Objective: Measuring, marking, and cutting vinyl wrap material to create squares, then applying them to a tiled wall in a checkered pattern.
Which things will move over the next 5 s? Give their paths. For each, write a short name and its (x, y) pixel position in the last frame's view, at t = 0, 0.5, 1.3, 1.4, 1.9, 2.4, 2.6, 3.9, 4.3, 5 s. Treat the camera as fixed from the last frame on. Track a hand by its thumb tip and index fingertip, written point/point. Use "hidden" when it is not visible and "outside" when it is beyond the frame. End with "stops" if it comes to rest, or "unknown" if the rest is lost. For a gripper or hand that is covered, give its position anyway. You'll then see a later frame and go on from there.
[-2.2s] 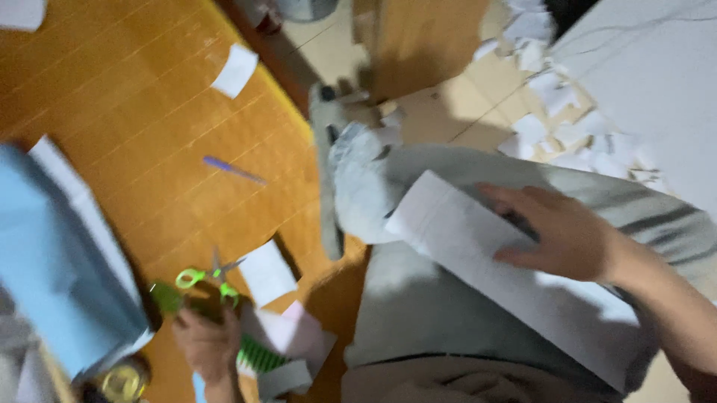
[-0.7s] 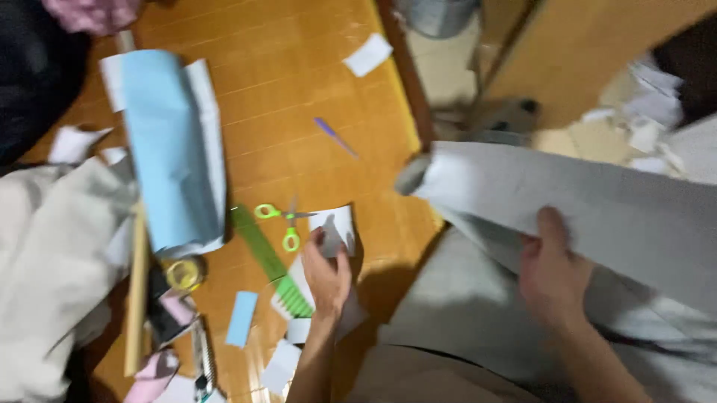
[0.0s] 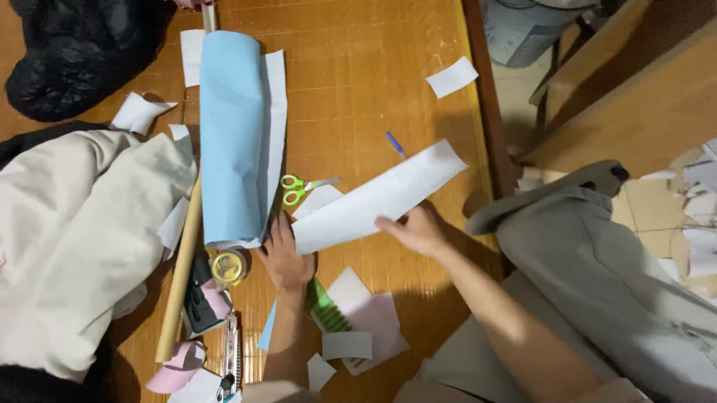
long white vinyl strip: (379, 201) (354, 167) (363, 173) (370, 184) (394, 229) (392, 236) (391, 237) (382, 235) stops
green plastic ruler: (308, 282) (307, 275) (309, 278) (309, 278) (314, 282) (300, 266) (304, 258) (395, 238) stops
blue ballpoint pen: (397, 146) (397, 146) (420, 202) (424, 199) (420, 195) (420, 196) (421, 200) (413, 220) (443, 218) (447, 211)
left hand: (309, 244)/(282, 213) (297, 232)/(280, 218) (341, 242)/(315, 217) (353, 248)/(332, 231) (341, 299)/(317, 297) (308, 252)/(283, 253) (305, 244)/(292, 228) (398, 225)/(382, 190) (401, 229)/(381, 180) (399, 226)/(380, 179)
right hand: (375, 220)/(391, 205) (400, 204)/(407, 184) (420, 216)/(429, 213) (422, 212)/(432, 211) (393, 244)/(394, 212) (382, 253)/(402, 207) (379, 254)/(400, 209) (414, 225)/(414, 216) (430, 204)/(418, 194) (430, 198)/(427, 194)

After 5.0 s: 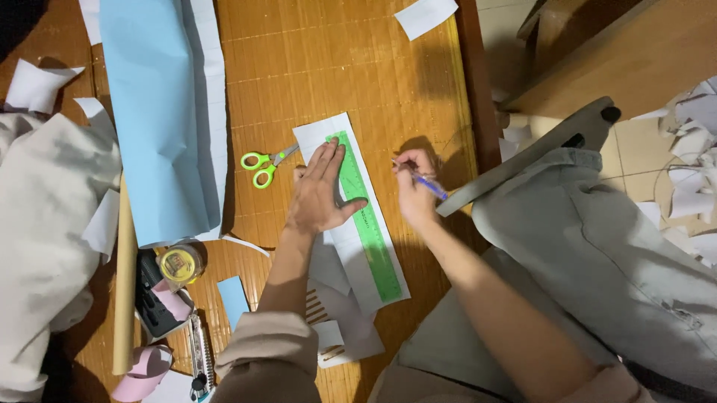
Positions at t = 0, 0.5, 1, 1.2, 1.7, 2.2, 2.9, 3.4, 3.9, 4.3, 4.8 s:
blue ballpoint pen: (422, 181) (420, 167) (408, 175) (409, 176) (407, 180) (405, 180) (406, 183) (390, 145) (385, 147) (384, 147) (379, 177)
right hand: (403, 167)/(399, 163) (393, 168)/(393, 159) (378, 188)/(380, 178) (379, 190)/(382, 181) (379, 192)/(382, 182) (378, 192)/(381, 182) (378, 191)/(381, 183) (360, 144)/(362, 137) (357, 143)/(360, 136) (358, 142)/(359, 136) (367, 152)/(372, 153)

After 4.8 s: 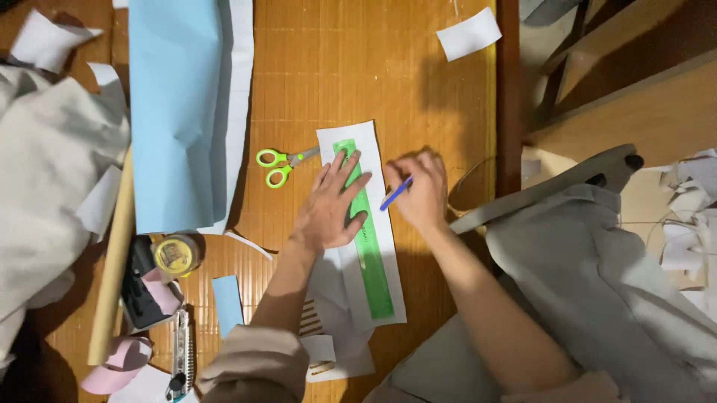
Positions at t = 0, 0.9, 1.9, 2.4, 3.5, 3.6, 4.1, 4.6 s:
long white vinyl strip: (363, 224) (362, 231) (374, 227) (378, 219) stops
green plastic ruler: (364, 229) (336, 272) (307, 285) (278, 267) (354, 239) (354, 241) (343, 242) (340, 240)
blue ballpoint pen: (398, 193) (397, 234) (384, 198) (388, 189) (412, 219) (412, 215) (409, 207) (411, 202)
left hand: (368, 217)/(368, 170) (336, 266)/(318, 225) (330, 263)/(262, 248) (287, 275)/(243, 240) (348, 206)/(338, 191) (347, 206)/(337, 188) (357, 218)/(363, 179) (355, 226)/(363, 182)
right hand: (389, 165)/(394, 167) (392, 228)/(400, 226) (397, 206)/(386, 187) (421, 209)/(411, 186) (394, 204)/(388, 199) (394, 199)/(385, 197) (380, 201)/(386, 197) (380, 199)/(388, 192)

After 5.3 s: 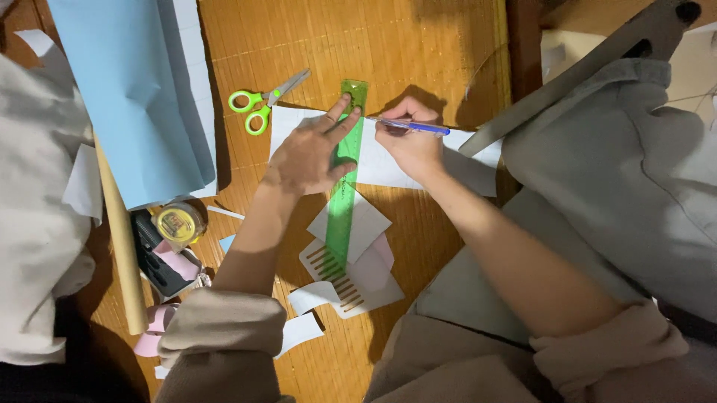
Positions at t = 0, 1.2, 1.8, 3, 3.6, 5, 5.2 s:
long white vinyl strip: (383, 151) (383, 151) (383, 151) (383, 151) (394, 134) (364, 137) (364, 137)
green plastic ruler: (344, 179) (344, 176) (344, 178) (346, 181) (353, 180) (298, 190) (297, 188)
blue ballpoint pen: (409, 125) (406, 130) (406, 130) (386, 213) (377, 180) (410, 113) (385, 113)
left hand: (356, 164)/(360, 110) (353, 181)/(357, 113) (358, 190)/(360, 111) (357, 190)/(359, 112) (360, 183)/(342, 115) (299, 180)/(286, 134) (299, 180)/(287, 133)
right hand: (378, 128)/(385, 118) (379, 128)/(383, 121) (376, 126)/(383, 126) (369, 196)/(374, 199) (373, 137)/(359, 130) (387, 89)/(378, 101) (352, 94)/(347, 105)

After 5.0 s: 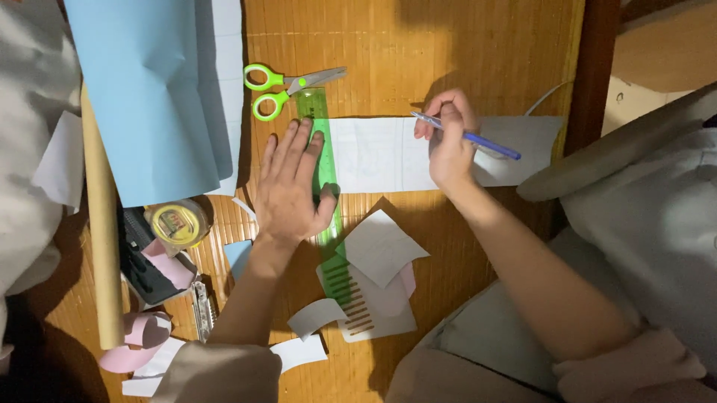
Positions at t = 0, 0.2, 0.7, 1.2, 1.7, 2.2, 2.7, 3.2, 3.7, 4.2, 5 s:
green plastic ruler: (325, 199) (325, 197) (318, 192) stops
blue ballpoint pen: (467, 135) (442, 131) (392, 131) (390, 133) (387, 133) (386, 135) (383, 137) (369, 151) (367, 155) (364, 158) (366, 174)
left hand: (327, 187)/(322, 134) (326, 187)/(323, 134) (315, 173)/(320, 133) (319, 160)/(323, 135) stops
right hand: (448, 105)/(431, 114) (410, 103)/(399, 114) (350, 129)/(355, 121) (347, 129)/(357, 121) (347, 128)/(357, 120) (347, 127)/(355, 120) (344, 127)/(354, 121) (342, 128)/(346, 132) (343, 129)/(345, 136) (340, 132)/(343, 140) (341, 151)/(344, 158)

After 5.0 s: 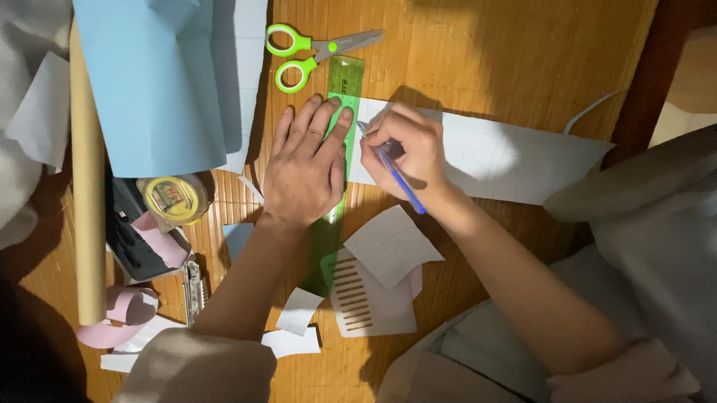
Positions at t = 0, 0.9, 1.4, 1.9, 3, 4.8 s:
long white vinyl strip: (448, 152) (448, 152) (448, 152) (448, 152) (448, 152) outside
blue ballpoint pen: (392, 168) (401, 165) (401, 165) (398, 180) (406, 55) outside
left hand: (339, 145)/(351, 113) (340, 146)/(351, 113) (339, 145)/(350, 113) (339, 143)/(350, 113) (315, 155)/(344, 127) unknown
right hand: (367, 138)/(370, 147) (368, 142)/(376, 147) (368, 143)/(374, 148) (360, 171)/(367, 170) (377, 151)/(390, 92) outside

